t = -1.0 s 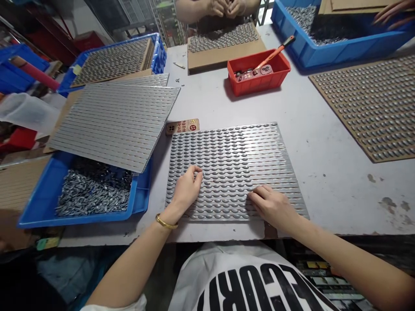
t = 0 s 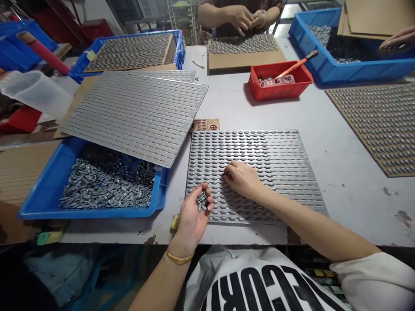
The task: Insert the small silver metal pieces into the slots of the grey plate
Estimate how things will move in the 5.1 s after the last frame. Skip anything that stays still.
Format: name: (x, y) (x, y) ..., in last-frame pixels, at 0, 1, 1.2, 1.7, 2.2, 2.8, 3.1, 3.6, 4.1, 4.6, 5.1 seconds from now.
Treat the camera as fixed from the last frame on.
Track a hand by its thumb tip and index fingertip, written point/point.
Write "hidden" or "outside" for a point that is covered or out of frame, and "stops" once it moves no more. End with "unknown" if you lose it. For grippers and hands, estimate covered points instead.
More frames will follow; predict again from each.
handful of small silver metal pieces: (202, 201) (255, 227) (264, 230) (260, 219) (264, 218) (267, 235) (265, 233) (268, 229) (272, 245) (269, 238) (267, 248)
left hand: (204, 188)/(206, 186) (264, 207)/(262, 205) (272, 213)/(269, 207) (277, 214)/(271, 214) (280, 217)/(275, 213) (272, 220)/(275, 216) (278, 224)/(275, 218) (284, 227)/(279, 225) (277, 234)/(275, 228) (267, 221)/(271, 218) (272, 236)/(272, 227)
right hand: (227, 175)/(227, 175) (286, 206)/(278, 206) (283, 204)/(276, 205) (286, 206)/(278, 206) (293, 218)/(285, 219) (285, 211)/(277, 211) (286, 211)/(278, 212) (291, 232)/(284, 226) (289, 218)/(279, 217) (289, 228)/(280, 218) (304, 233)/(295, 228)

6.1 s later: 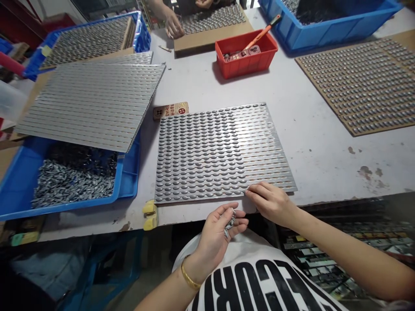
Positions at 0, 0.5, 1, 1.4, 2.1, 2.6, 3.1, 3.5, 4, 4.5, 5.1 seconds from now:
handful of small silver metal pieces: (230, 225) (232, 224) (240, 220) (245, 217) (244, 213) (248, 214) (245, 213) (244, 216) (239, 208) (243, 213) (238, 208)
left hand: (233, 208)/(237, 205) (237, 209)/(239, 206) (248, 206)/(250, 203) (251, 206)/(253, 202) (251, 200)/(249, 199) (253, 201)/(254, 200) (254, 200)/(250, 202) (248, 197)/(252, 200) (253, 200)/(252, 200) (244, 197)/(246, 193) (246, 193)/(245, 198)
right hand: (255, 198)/(242, 195) (255, 198)/(243, 195) (257, 208)/(248, 207) (268, 202)/(259, 200) (262, 203)/(254, 196) (262, 206)/(252, 202) (263, 187)/(255, 188) (261, 187)/(252, 188) (261, 202)/(250, 201) (260, 181)/(253, 183) (262, 189)/(252, 186)

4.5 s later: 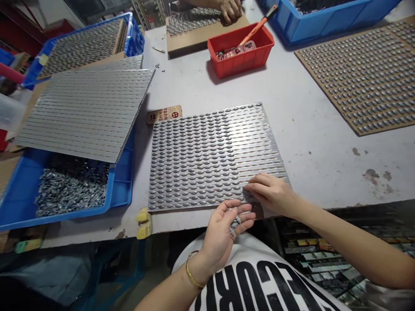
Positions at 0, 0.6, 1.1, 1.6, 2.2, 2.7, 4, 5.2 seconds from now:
handful of small silver metal pieces: (234, 225) (229, 219) (227, 218) (232, 220) (223, 207) (218, 201) (216, 197) (226, 191)
left hand: (236, 207)/(239, 202) (237, 203)/(237, 208) (230, 201)/(234, 195) (235, 199)/(241, 203) (238, 198)/(238, 201) (222, 188)/(225, 185) (216, 182)/(221, 175) (222, 175)/(232, 172)
right hand: (254, 189)/(246, 190) (254, 199)/(243, 197) (253, 190)/(246, 191) (253, 184)/(245, 186) (249, 203)/(238, 202) (253, 182)/(246, 184) (253, 178)/(245, 176) (238, 187)/(229, 188)

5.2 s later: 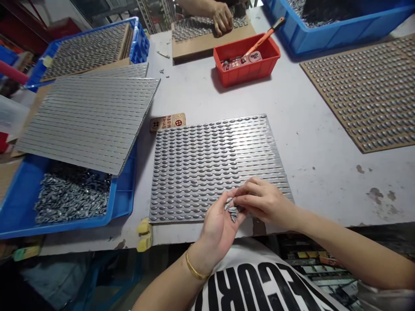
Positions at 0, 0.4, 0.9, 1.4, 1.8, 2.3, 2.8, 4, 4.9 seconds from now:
handful of small silver metal pieces: (231, 208) (234, 208) (232, 202) (228, 208) (229, 208) (223, 205) (222, 201) (228, 208) (235, 201)
left hand: (227, 192)/(237, 189) (234, 193)/(241, 191) (247, 196)/(246, 193) (229, 194)/(232, 192) (233, 195)/(237, 189) (238, 196)/(236, 194) (236, 193)/(234, 192) (232, 196)/(231, 192) (231, 186)/(237, 181)
right hand: (243, 204)/(234, 205) (247, 199)/(240, 200) (255, 195)/(248, 198) (249, 181)/(244, 183) (249, 181)/(246, 185) (249, 181)/(246, 185) (249, 181)/(245, 183) (248, 177)/(243, 179) (245, 200)/(234, 197)

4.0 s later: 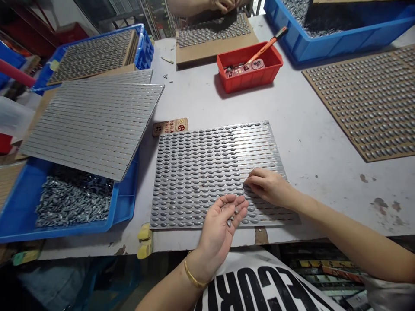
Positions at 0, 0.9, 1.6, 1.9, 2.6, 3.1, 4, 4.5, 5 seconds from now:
handful of small silver metal pieces: (231, 216) (239, 210) (230, 208) (229, 206) (232, 198) (224, 198) (232, 193) (228, 190) (224, 186)
left hand: (235, 204)/(234, 199) (234, 194)/(240, 189) (244, 203)/(241, 200) (241, 200)/(240, 198) (243, 189)/(243, 189) (232, 200)/(230, 185) (234, 186)/(235, 183) (239, 178)/(240, 176) (229, 180)/(229, 178)
right hand: (251, 184)/(246, 186) (248, 208)/(237, 204) (252, 178)/(245, 181) (252, 180)/(243, 182) (248, 194)/(241, 195) (256, 175)/(254, 177) (247, 176)/(242, 176) (247, 181)/(236, 177) (248, 170)/(240, 172)

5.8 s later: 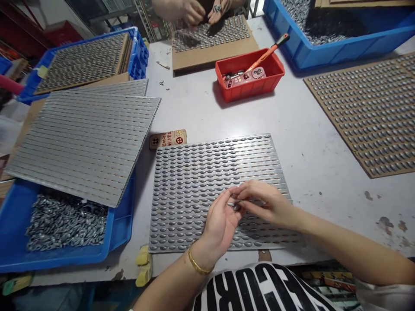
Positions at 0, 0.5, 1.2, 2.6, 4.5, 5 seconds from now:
left hand: (232, 194)/(238, 189) (235, 199)/(235, 196) (226, 190)/(231, 188) (224, 186)/(234, 185) (114, 209)/(98, 218) unknown
right hand: (245, 201)/(239, 201) (252, 182)/(243, 181) (248, 194)/(237, 187) (251, 177)/(244, 180) (247, 172)/(245, 176) (249, 170)/(246, 171)

